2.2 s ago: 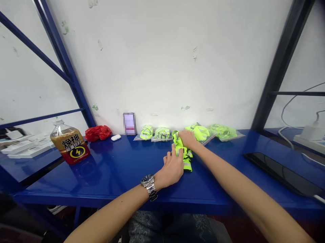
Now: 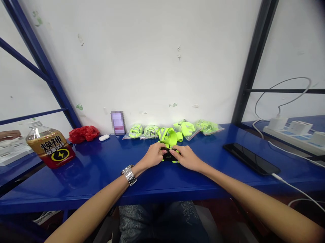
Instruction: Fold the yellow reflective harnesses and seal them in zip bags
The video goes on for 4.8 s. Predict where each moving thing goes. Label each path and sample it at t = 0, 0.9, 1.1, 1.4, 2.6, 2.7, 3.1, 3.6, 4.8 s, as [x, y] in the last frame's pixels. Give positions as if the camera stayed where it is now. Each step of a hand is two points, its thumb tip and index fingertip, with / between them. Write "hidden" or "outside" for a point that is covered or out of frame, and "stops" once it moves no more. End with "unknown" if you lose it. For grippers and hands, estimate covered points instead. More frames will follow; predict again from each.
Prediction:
right hand: [171, 150]/[173, 157] [168, 158]/[167, 150] [170, 162]/[165, 151] [173, 157]/[168, 152] [171, 153]/[173, 147] [172, 151]/[175, 149] [172, 148]/[175, 149] [174, 145]/[170, 144] [173, 143]/[174, 148]

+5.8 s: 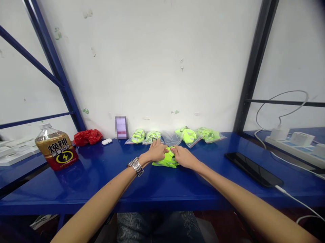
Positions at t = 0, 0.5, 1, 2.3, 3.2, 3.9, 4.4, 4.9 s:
yellow reflective harness: [167, 158] [165, 155] [171, 152] [171, 152] [169, 137] [170, 143] [171, 145] [184, 136]
left hand: [165, 151]/[165, 153] [165, 149]/[167, 151] [175, 159]/[173, 145] [170, 148]/[170, 138] [170, 130]/[171, 132] [172, 135]/[169, 133] [175, 137]/[172, 135] [173, 134]/[174, 138]
right hand: [172, 148]/[173, 154] [167, 156]/[168, 147] [169, 153]/[168, 149] [169, 151]/[169, 148] [169, 143]/[171, 142] [167, 143]/[169, 139] [171, 147]/[168, 141] [182, 136]/[183, 133]

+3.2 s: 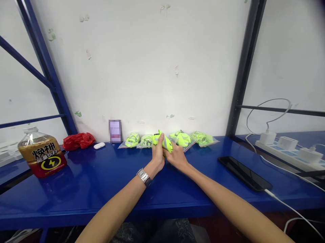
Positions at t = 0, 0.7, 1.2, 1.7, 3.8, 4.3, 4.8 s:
yellow reflective harness: [164, 142] [164, 148] [165, 150] [178, 141] [172, 154] [172, 157] [173, 162]
clear zip bag: hidden hidden hidden [165, 145] [147, 150] [149, 154] [145, 155]
left hand: [164, 135]/[165, 136] [166, 140]/[163, 138] [168, 142]/[166, 140] [167, 139]/[168, 143] [154, 160]/[155, 137] [158, 163]/[157, 139] [164, 169]/[170, 152]
right hand: [163, 149]/[165, 147] [161, 149]/[163, 144] [165, 153]/[162, 146] [176, 141]/[177, 138] [175, 153]/[174, 145] [172, 160]/[170, 155] [168, 163]/[172, 160]

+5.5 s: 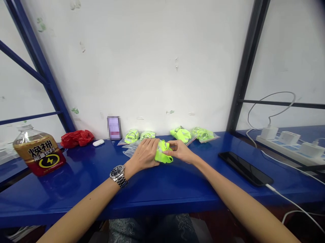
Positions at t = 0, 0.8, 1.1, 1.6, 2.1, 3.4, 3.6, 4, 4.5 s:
yellow reflective harness: [162, 152] [153, 150] [151, 149] [162, 147] [163, 147] stops
clear zip bag: [141, 151] [152, 150] [151, 149] [163, 145] [163, 146] stops
left hand: [159, 159]/[160, 142] [167, 154]/[166, 135] [168, 151]/[163, 131] [154, 133]/[151, 134] [151, 131]/[149, 132] [150, 135]/[149, 135] [150, 135]/[148, 137] [151, 135]/[150, 135] [152, 134]/[151, 136]
right hand: [164, 154]/[164, 150] [165, 146]/[169, 154] [167, 148]/[167, 149] [172, 132]/[172, 131] [174, 129]/[174, 133] [174, 134]/[173, 135] [174, 134]/[173, 135] [176, 133]/[176, 135] [174, 133]/[177, 136]

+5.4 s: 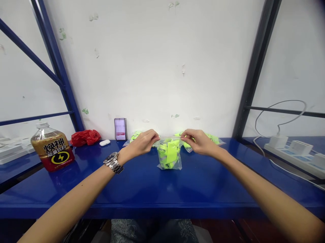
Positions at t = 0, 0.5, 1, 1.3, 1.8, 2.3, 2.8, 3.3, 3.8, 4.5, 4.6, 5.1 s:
yellow reflective harness: [169, 153] [170, 154] [169, 154] [168, 155] [168, 155] [166, 156] [169, 155] [169, 156] [169, 155] [172, 148] [171, 146] [168, 138]
clear zip bag: [170, 153] [171, 153] [170, 153] [168, 155] [168, 155] [167, 156] [169, 155] [168, 156] [168, 155] [172, 150] [171, 148] [168, 139]
left hand: [158, 139]/[157, 141] [162, 140]/[161, 140] [163, 139]/[161, 141] [163, 139]/[161, 141] [165, 140]/[163, 142] [166, 140]/[164, 141] [161, 141]/[165, 141] [162, 143]/[169, 142] [155, 141]/[156, 143] [164, 162]/[165, 164] [166, 159]/[164, 159] [163, 156]/[160, 157]
right hand: [183, 139]/[182, 141] [183, 140]/[183, 141] [177, 139]/[179, 141] [180, 140]/[180, 142] [179, 141]/[179, 142] [175, 140]/[174, 142] [175, 140]/[176, 144] [180, 141]/[176, 144] [191, 143]/[185, 143] [183, 162]/[183, 159] [178, 158]/[178, 153] [176, 149]/[175, 144]

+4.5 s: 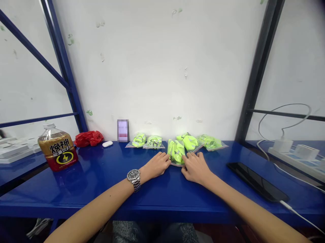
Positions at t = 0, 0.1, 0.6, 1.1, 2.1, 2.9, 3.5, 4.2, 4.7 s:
yellow reflective harness: [176, 151] [175, 148] [173, 140] stops
clear zip bag: [176, 153] [175, 150] [172, 141] stops
zip bag with yellow harness: [189, 142] [189, 142] [187, 141] [188, 143] [172, 146] [180, 150] [179, 150] [175, 152] [174, 150]
left hand: [167, 164]/[168, 166] [168, 161]/[167, 162] [165, 158]/[163, 159] [165, 158]/[163, 159] [165, 149]/[166, 152] [168, 155]/[167, 161] [165, 154]/[164, 157] [162, 151]/[159, 154] [163, 149]/[165, 154]
right hand: [185, 165]/[186, 162] [180, 161]/[181, 156] [179, 151]/[178, 146] [190, 145]/[191, 144] [172, 152]/[174, 155] [170, 159]/[175, 159] unknown

